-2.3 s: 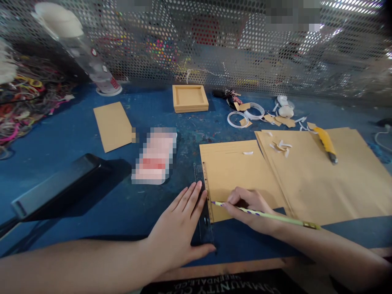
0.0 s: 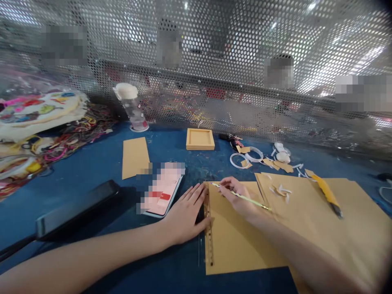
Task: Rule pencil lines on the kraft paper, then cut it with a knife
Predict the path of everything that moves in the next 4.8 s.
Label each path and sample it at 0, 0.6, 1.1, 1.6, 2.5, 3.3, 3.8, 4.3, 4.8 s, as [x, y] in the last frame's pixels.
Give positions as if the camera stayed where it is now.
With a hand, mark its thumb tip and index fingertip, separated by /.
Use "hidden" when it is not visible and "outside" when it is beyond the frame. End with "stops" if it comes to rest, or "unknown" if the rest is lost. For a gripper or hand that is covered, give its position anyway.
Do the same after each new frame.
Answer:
yellow-green patterned pencil: [241, 196] [236, 195] [235, 199] [235, 199] [235, 200] [234, 199] [236, 208] [256, 272] [275, 279]
left hand: [213, 217]/[208, 189] [214, 221]/[208, 191] [215, 228]/[207, 191] [216, 230]/[206, 191] [216, 240]/[208, 190] [213, 246]/[208, 189] stops
right hand: [219, 186]/[219, 185] [218, 188]/[217, 188] [217, 189]/[217, 191] [218, 189]/[216, 190] [217, 189]/[217, 191] [217, 189]/[216, 191] [218, 198]/[216, 198] [231, 252]/[227, 253] [240, 255]/[237, 252]

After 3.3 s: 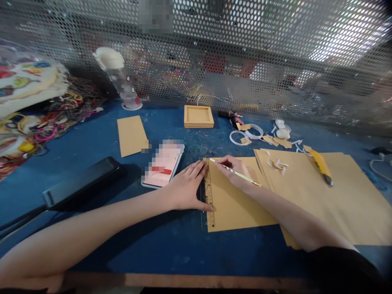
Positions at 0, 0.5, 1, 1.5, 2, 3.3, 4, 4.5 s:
yellow-green patterned pencil: [235, 172] [236, 180] [253, 228] [270, 233] [260, 216] [248, 219] [250, 220] [265, 255]
clear plastic ruler: [207, 192] [207, 193] [207, 193] [207, 192] hidden [208, 232] stops
right hand: [217, 164]/[217, 166] [218, 171]/[217, 172] [231, 215]/[227, 216] [239, 217]/[236, 214] [238, 203]/[232, 200] [231, 209]/[227, 209] [231, 209]/[226, 208] [242, 241]/[232, 246]

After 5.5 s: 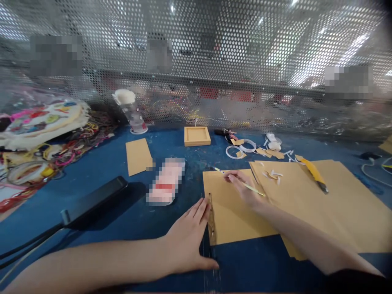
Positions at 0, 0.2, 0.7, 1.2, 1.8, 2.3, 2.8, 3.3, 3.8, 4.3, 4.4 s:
yellow-green patterned pencil: [240, 182] [236, 183] [235, 185] [233, 187] [232, 189] [232, 188] [231, 188] [253, 245] [268, 233] [251, 216] [252, 217]
clear plastic ruler: [210, 238] [210, 217] [212, 205] [211, 206] [211, 205] [210, 205] [210, 204] [210, 205] [210, 213] [210, 221] [211, 224]
left hand: [220, 271]/[210, 204] [220, 238]/[209, 189] [219, 217]/[209, 179] [219, 217]/[210, 180] [217, 224]/[209, 180] unknown
right hand: [229, 176]/[225, 176] [227, 178]/[224, 177] [225, 180]/[222, 180] [224, 182]/[221, 183] [224, 183]/[220, 184] [224, 183]/[220, 184] [224, 184]/[220, 185] [243, 236]/[233, 237] [251, 227]/[244, 223] [237, 206]/[235, 208] [237, 207]/[235, 207]

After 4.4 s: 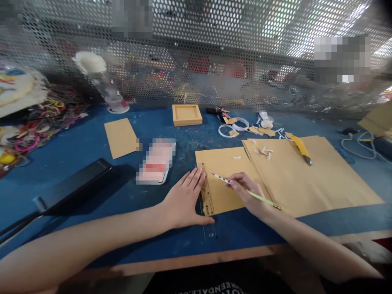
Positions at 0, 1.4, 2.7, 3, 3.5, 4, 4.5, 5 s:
yellow-green patterned pencil: [245, 189] [237, 195] [270, 236] [245, 172] [232, 165] [228, 163] stops
clear plastic ruler: [206, 199] [209, 214] [210, 216] [210, 217] [208, 189] [207, 182] stops
left hand: [215, 221]/[204, 173] [221, 239]/[207, 185] [222, 241]/[207, 185] [221, 240]/[208, 185] [218, 208]/[207, 165] [214, 197]/[205, 157] stops
right hand: [231, 182]/[229, 183] [224, 189]/[223, 191] [245, 230]/[240, 232] [229, 169]/[226, 169] [223, 161]/[219, 159] stops

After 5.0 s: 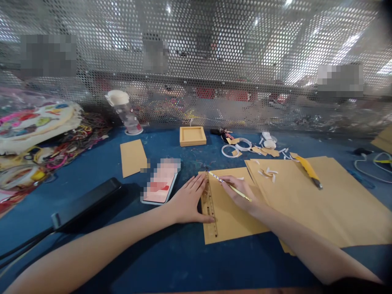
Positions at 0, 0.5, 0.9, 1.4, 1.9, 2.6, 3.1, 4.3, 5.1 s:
yellow-green patterned pencil: [229, 185] [229, 187] [230, 187] [229, 187] [229, 187] [228, 186] [228, 187] [243, 218] [262, 216]
right hand: [223, 183]/[218, 180] [223, 184]/[217, 180] [223, 183]/[217, 180] [223, 183]/[217, 180] [223, 184]/[217, 180] [223, 183]/[217, 180] [223, 184]/[217, 180] [234, 211]/[224, 209] [249, 213]/[240, 208]

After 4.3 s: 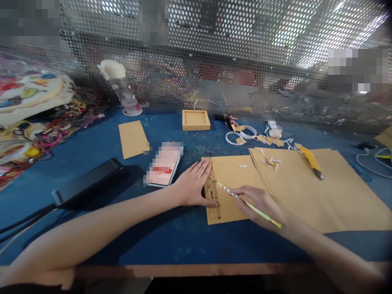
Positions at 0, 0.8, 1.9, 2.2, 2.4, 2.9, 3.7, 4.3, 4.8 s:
yellow-green patterned pencil: [247, 203] [267, 203] [252, 210] [252, 212] [252, 213] [264, 238] [261, 171] [281, 158] [267, 159]
clear plastic ruler: [212, 188] [211, 188] [216, 225] [216, 225] [216, 225] [217, 224] [209, 219] stops
small pile of paper scraps: [271, 162] [271, 162] [271, 162] [271, 162] [271, 162] [271, 162] [271, 162] [267, 152] hidden
left hand: [218, 208]/[211, 165] [218, 209]/[212, 165] [226, 256]/[214, 192] unknown
right hand: [238, 197]/[228, 194] [254, 199]/[245, 194] [236, 204]/[236, 205] [236, 205]/[237, 206] [236, 206]/[237, 208] [244, 224]/[242, 228] [245, 166]/[240, 170] [277, 152]/[270, 149] [267, 153]/[259, 152]

